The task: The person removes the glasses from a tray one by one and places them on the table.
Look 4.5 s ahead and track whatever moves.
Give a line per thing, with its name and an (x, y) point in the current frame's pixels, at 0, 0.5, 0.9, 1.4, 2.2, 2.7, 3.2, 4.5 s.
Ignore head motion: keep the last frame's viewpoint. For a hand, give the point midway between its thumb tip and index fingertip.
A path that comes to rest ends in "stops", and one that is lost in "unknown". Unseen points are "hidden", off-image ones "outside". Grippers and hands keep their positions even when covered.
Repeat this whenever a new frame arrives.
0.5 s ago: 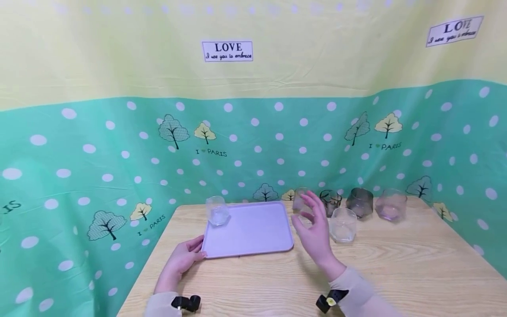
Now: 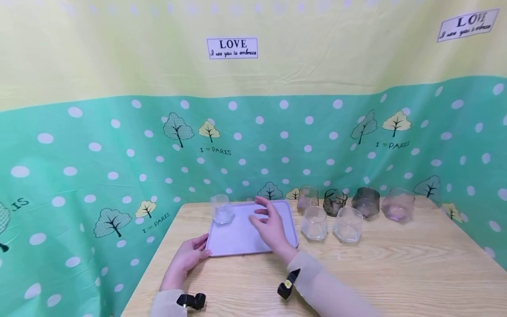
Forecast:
clear faceted glass: (222, 210) (222, 210) (222, 210) (223, 207) (223, 211) (228, 215) (238, 221) (292, 240)
right hand: (249, 208) (235, 209) (223, 206) (221, 207) (220, 211) (225, 212) (236, 218) (291, 238)

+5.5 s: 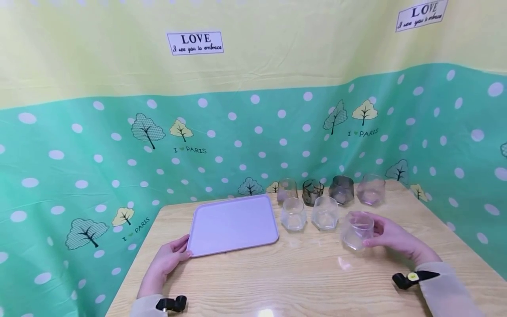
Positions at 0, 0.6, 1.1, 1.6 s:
clear faceted glass: (357, 232) (359, 213) stops
right hand: (357, 229) (364, 212) stops

